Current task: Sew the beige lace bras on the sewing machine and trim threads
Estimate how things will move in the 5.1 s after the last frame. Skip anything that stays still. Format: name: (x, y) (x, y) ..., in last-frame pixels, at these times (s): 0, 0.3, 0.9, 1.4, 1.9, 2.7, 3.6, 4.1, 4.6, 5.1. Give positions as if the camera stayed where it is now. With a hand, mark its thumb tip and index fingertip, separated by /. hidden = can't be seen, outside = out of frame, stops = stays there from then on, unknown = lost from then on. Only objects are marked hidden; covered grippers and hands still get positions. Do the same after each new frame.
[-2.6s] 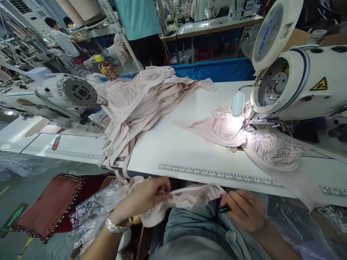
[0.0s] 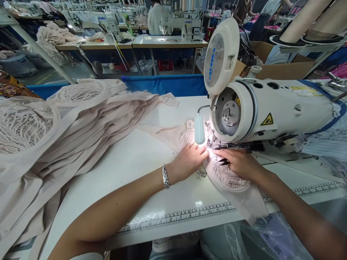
beige lace bra: (209, 155) (210, 154) (211, 156) (210, 156) (206, 156) (201, 155) (194, 150) (195, 148) (195, 144) (195, 141)
thread snips with black blades: (224, 162) (224, 158) (226, 160) (225, 163) (223, 162) (222, 163) (224, 167) (226, 167) (227, 168) (227, 170)
left hand: (199, 154)/(203, 156) (196, 151)/(203, 153) (216, 171)/(212, 155) (207, 166)/(210, 155) (202, 158)/(208, 152) (198, 150)/(205, 151) (208, 158)/(206, 160) (204, 156)/(206, 158) (204, 156)/(203, 160) (205, 158)/(204, 157)
right hand: (227, 159)/(213, 151) (226, 159)/(218, 154) (231, 158)/(217, 151) (233, 160)/(213, 151) (231, 160)/(213, 153) (225, 157)/(212, 152) (230, 159)/(213, 158) (228, 158)/(212, 157) (229, 158)/(213, 157) (229, 158)/(215, 160)

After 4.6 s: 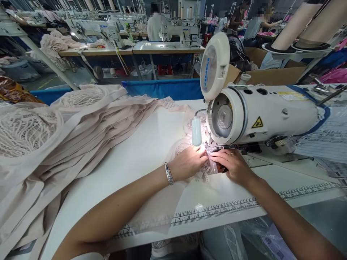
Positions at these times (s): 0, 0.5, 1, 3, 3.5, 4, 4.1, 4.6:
beige lace bra: (192, 146) (192, 143) (191, 141) (179, 127) stops
beige lace bra: (54, 114) (54, 114) (54, 114) (41, 119) hidden (204, 207) (201, 204) (200, 196)
thread snips with black blades: (224, 170) (224, 171) (225, 172) hidden hidden hidden (220, 216) (217, 195)
left hand: (202, 158)/(201, 162) (203, 159)/(202, 159) (204, 160)/(203, 160) (57, 124)/(40, 111) unknown

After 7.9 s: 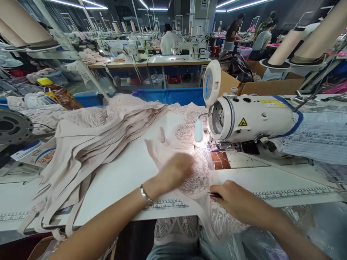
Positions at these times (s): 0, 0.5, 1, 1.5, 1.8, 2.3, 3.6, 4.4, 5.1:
beige lace bra: (205, 195) (221, 188) (224, 192) stops
thread snips with black blades: (216, 195) (218, 157) (216, 160) (215, 161) stops
left hand: (189, 168)/(196, 159) (211, 166)/(212, 168) (214, 171)/(208, 165) (214, 171)/(209, 164) (213, 170)/(210, 158) (213, 171)/(209, 160) (213, 171)/(207, 166) (211, 170)/(209, 161) (212, 169)/(209, 154)
right hand: (214, 195)/(218, 205) (216, 156)/(218, 158) (216, 159)/(216, 160) (217, 159)/(214, 158) (217, 159)/(213, 159) (216, 159)/(210, 156) (214, 156)/(212, 158) (216, 158)/(210, 155) (219, 161)/(210, 153)

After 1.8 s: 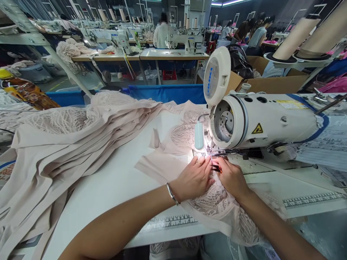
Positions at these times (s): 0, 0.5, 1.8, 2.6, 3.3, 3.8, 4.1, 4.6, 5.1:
beige lace bra: (229, 204) (228, 205) (228, 206) (228, 205) (229, 205) (229, 205) (228, 203) (221, 195) (218, 194)
thread snips with black blades: (216, 168) (215, 168) (214, 167) (215, 169) (214, 169) (215, 167) (220, 167) (213, 163) (233, 197)
left hand: (215, 179)/(211, 164) (214, 179)/(209, 166) (215, 179)/(207, 173) (212, 178)/(209, 167) (213, 177)/(210, 160) (213, 176)/(209, 158) (209, 182)/(213, 172) unknown
right hand: (218, 165)/(213, 165) (217, 165)/(210, 161) (214, 161)/(212, 163) (217, 165)/(211, 160) (221, 167)/(210, 157) (222, 166)/(212, 159) (221, 166)/(213, 160) (217, 162)/(210, 161) (224, 190)/(235, 201)

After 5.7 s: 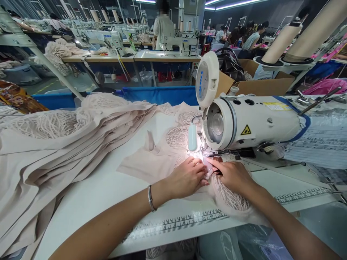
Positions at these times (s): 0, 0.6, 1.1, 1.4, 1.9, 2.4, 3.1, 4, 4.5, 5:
beige lace bra: (178, 129) (178, 129) (178, 129) (178, 129) (178, 129) (178, 129) (178, 129) (142, 127) (135, 121) outside
beige lace bra: (210, 181) (209, 180) (209, 179) (210, 177) (210, 177) (211, 177) (209, 172) (209, 167) stops
thread snips with black blades: (217, 172) (217, 171) (218, 169) (220, 168) (222, 173) (226, 175) (226, 163) (168, 159) (172, 150) (195, 227)
left hand: (209, 181)/(201, 179) (208, 180)/(200, 171) (207, 179)/(202, 168) (207, 179)/(202, 168) (206, 176)/(201, 168) (207, 175)/(201, 170) (199, 159)/(197, 160) (115, 108)/(130, 100) (100, 103)/(116, 94) (143, 259)/(154, 233)
right hand: (221, 173)/(207, 159) (218, 169)/(206, 161) (218, 166)/(206, 162) (223, 164)/(207, 159) (229, 171)/(209, 163) (230, 171)/(211, 166) (221, 161)/(217, 154) (167, 146)/(166, 155) (172, 134)/(172, 147) (178, 232)/(197, 233)

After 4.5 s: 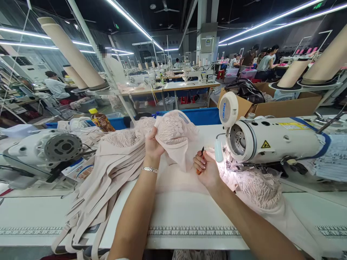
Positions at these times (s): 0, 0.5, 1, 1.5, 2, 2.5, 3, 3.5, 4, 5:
beige lace bra: (175, 137) (190, 231) outside outside outside outside outside outside outside outside
thread snips with black blades: (201, 160) (228, 226) outside outside outside outside outside outside outside outside
left hand: (154, 125)/(164, 119) (186, 246)/(190, 232) outside outside outside outside outside outside outside outside
right hand: (201, 148)/(202, 158) (215, 223)/(230, 236) outside outside outside outside outside outside outside outside

